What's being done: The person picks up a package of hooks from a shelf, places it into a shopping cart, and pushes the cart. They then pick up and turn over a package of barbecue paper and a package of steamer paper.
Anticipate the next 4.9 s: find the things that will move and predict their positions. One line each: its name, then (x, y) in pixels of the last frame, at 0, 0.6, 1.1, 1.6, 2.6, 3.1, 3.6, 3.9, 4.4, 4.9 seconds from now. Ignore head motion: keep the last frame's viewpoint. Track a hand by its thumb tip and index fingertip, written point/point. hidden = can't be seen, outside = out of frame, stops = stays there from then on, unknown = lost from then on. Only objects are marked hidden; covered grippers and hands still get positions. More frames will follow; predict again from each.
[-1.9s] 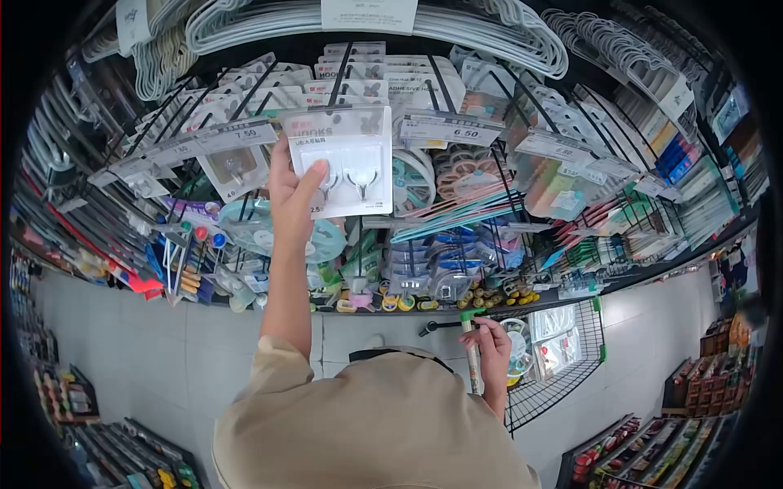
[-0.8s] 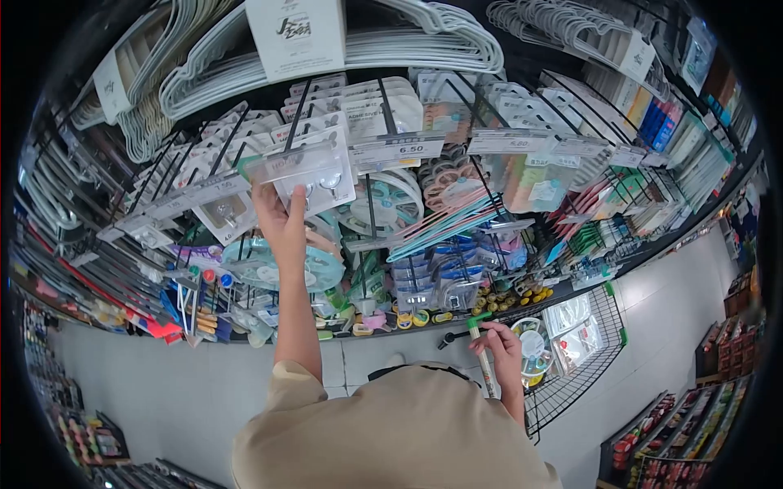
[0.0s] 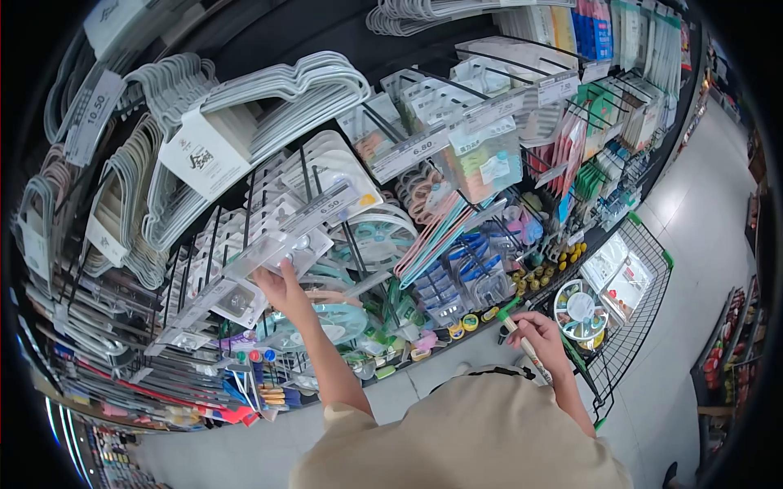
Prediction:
black wire shopping cart with green trim: (598, 303) (604, 305) (604, 305) (604, 305) (622, 320) (628, 311) (627, 312) (625, 314) (619, 315) (614, 318)
left hand: (284, 262)/(261, 255) (298, 316)/(275, 309) (326, 377)/(315, 380) (437, 378)/(431, 373) (537, 301)/(530, 299) (552, 292)/(542, 293) (551, 292)/(544, 291) (548, 296)/(542, 295) (543, 304)/(539, 299) (535, 310)/(533, 305)
right hand: (522, 323)/(513, 321) (522, 316)/(514, 315) (523, 315)/(514, 313) (569, 331)/(563, 328) (603, 375)/(602, 378) (616, 363)/(613, 366) (619, 361)/(618, 362) (618, 363)/(616, 364) (614, 367)/(614, 368) (608, 376)/(606, 377)

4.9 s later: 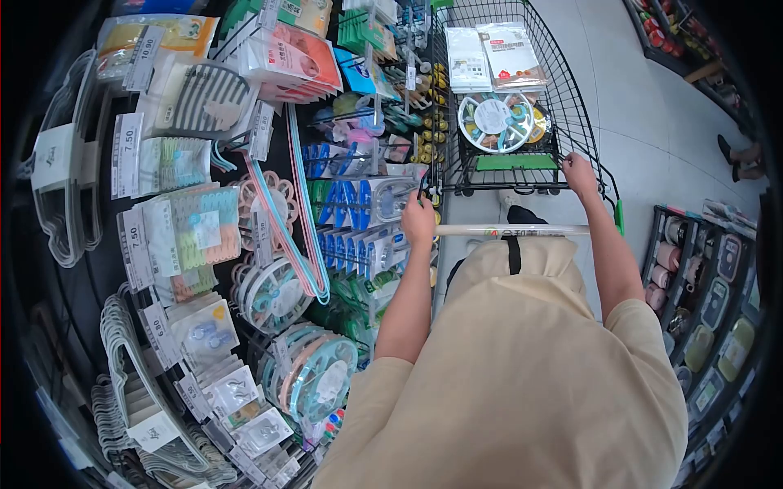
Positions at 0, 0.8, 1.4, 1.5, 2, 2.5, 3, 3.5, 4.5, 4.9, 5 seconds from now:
black wire shopping cart with green trim: (508, 112) (511, 118) (502, 111) (503, 111) (507, 110) (512, 106) (510, 101) (508, 120) (504, 90) (514, 69) (513, 64)
left hand: (424, 198)/(420, 193) (421, 208)/(418, 204) (418, 200)/(416, 197) (420, 198)/(419, 196) (420, 198)/(419, 198) (420, 196)/(422, 195) (418, 188)/(418, 182) (422, 184)/(421, 180) (420, 184)/(420, 182) (423, 169)/(423, 164) (420, 167)/(422, 163)
right hand: (567, 162)/(567, 161) (564, 170)/(565, 170) (564, 169)/(565, 169) (565, 170)/(565, 169) (565, 169)/(566, 167) (565, 169)/(566, 169) (564, 163)/(565, 164) (566, 157)/(567, 157) (567, 155)/(567, 156) (570, 143)/(569, 142) (569, 138)/(569, 138)

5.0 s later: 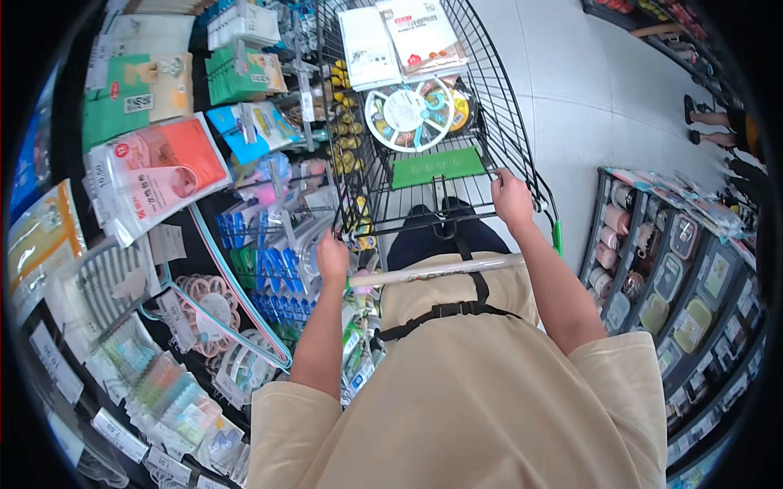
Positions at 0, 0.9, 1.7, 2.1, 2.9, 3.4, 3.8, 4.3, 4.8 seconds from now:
black wire shopping cart with green trim: (423, 112) (393, 36) outside outside outside outside outside outside outside
left hand: (336, 240)/(336, 232) (308, 166)/(309, 161) (310, 73)/(314, 69) (315, 29)/(316, 29) outside outside outside outside outside
right hand: (499, 181)/(499, 176) (483, 100)/(483, 100) (484, 4)/(486, 8) outside outside outside outside outside outside

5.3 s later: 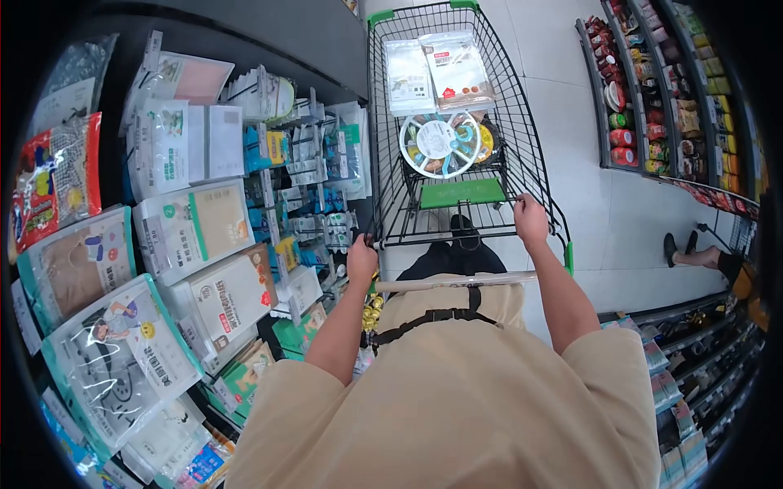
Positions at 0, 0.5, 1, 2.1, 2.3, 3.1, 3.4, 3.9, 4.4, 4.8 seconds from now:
black wire shopping cart with green trim: (453, 132) (449, 122) (435, 123) (436, 144) (436, 143) (426, 127) (421, 120) (423, 115) (421, 113) (411, 112)
white package of barbecue paper: (458, 71) (458, 71) (458, 71) (458, 71) (458, 71) (458, 71) (454, 85) (452, 91) (434, 93) (428, 119)
right hand: (521, 201)/(520, 200) (518, 195)/(517, 193) (508, 196)/(507, 193) (510, 198)/(511, 196) (509, 197)/(510, 196) (455, 142)/(455, 149) (453, 104)/(452, 116) (447, 106)/(449, 114) (441, 119)/(438, 119) (443, 134)/(444, 126)

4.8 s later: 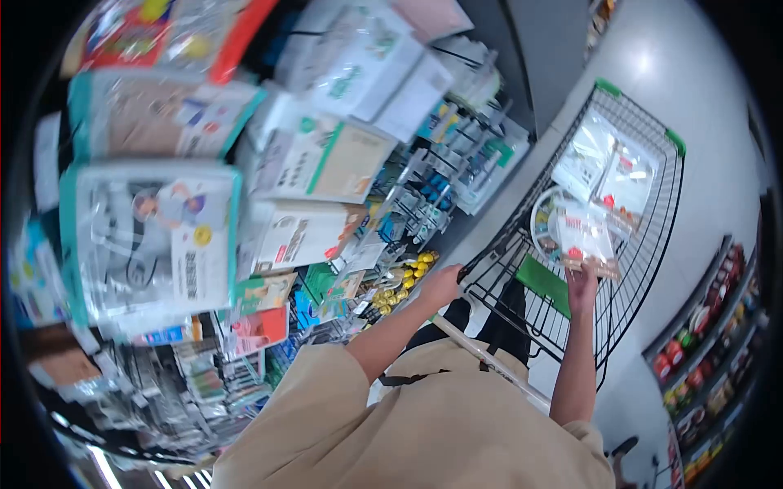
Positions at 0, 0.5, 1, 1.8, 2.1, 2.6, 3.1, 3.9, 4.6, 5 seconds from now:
black wire shopping cart with green trim: (585, 232) (582, 233) (567, 240) (572, 247) stops
white package of barbecue paper: (586, 238) (554, 323) (492, 361) (307, 335) (287, 334) (283, 333) (288, 328) (284, 298) (271, 301) (263, 303)
left hand: (452, 281)/(460, 270) (451, 288)/(460, 273) (446, 299)/(446, 278) (328, 304)/(343, 297) (304, 322)/(315, 311) (294, 327)/(304, 313) (295, 325)/(307, 310) (268, 275)/(282, 266) (249, 270)/(261, 254) (250, 268)/(260, 252)
right hand: (585, 264)/(590, 253) (574, 312)/(570, 307) (532, 344)/(534, 334) (387, 354)/(390, 349) (369, 340)/(375, 333) (352, 315)/(356, 305) (371, 292)/(378, 278) (391, 292)/(396, 286) (379, 291)/(386, 280) (377, 291)/(383, 281)

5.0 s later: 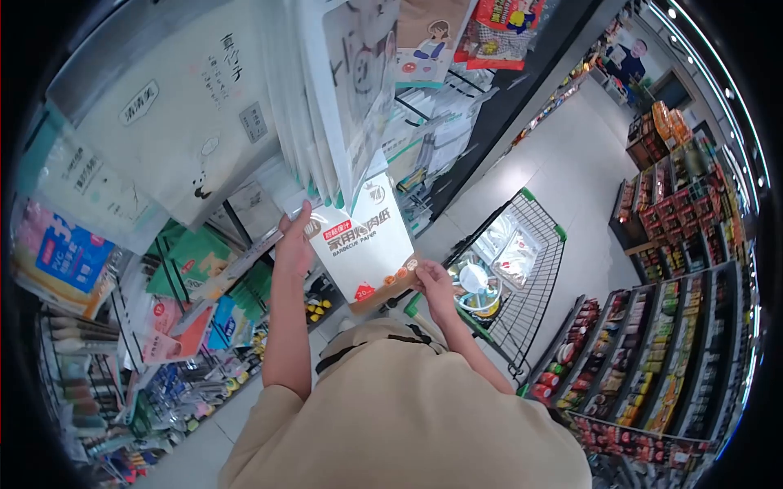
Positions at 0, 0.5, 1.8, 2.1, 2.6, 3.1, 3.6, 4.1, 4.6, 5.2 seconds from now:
white package of barbecue paper: (360, 237) (365, 231) (359, 238) (362, 236) (348, 204) (344, 206) (356, 218) (391, 228) (394, 238) (420, 258)
left hand: (309, 204)/(307, 198) (304, 199)/(300, 189) (305, 205)/(301, 199) (302, 207)/(305, 194) (307, 233)/(309, 225) (318, 237)/(321, 233) (329, 245)/(337, 246) (373, 251)/(380, 254) (359, 246)/(360, 238) (390, 257)/(389, 245)
right hand: (419, 268)/(419, 263) (421, 266)/(419, 260) (415, 265)/(412, 261) (415, 267)/(414, 258) (425, 277)/(424, 266) (449, 296)/(447, 289) (446, 298)/(442, 292) (443, 273)/(424, 270) (428, 284)/(427, 269) (444, 295)/(441, 289)

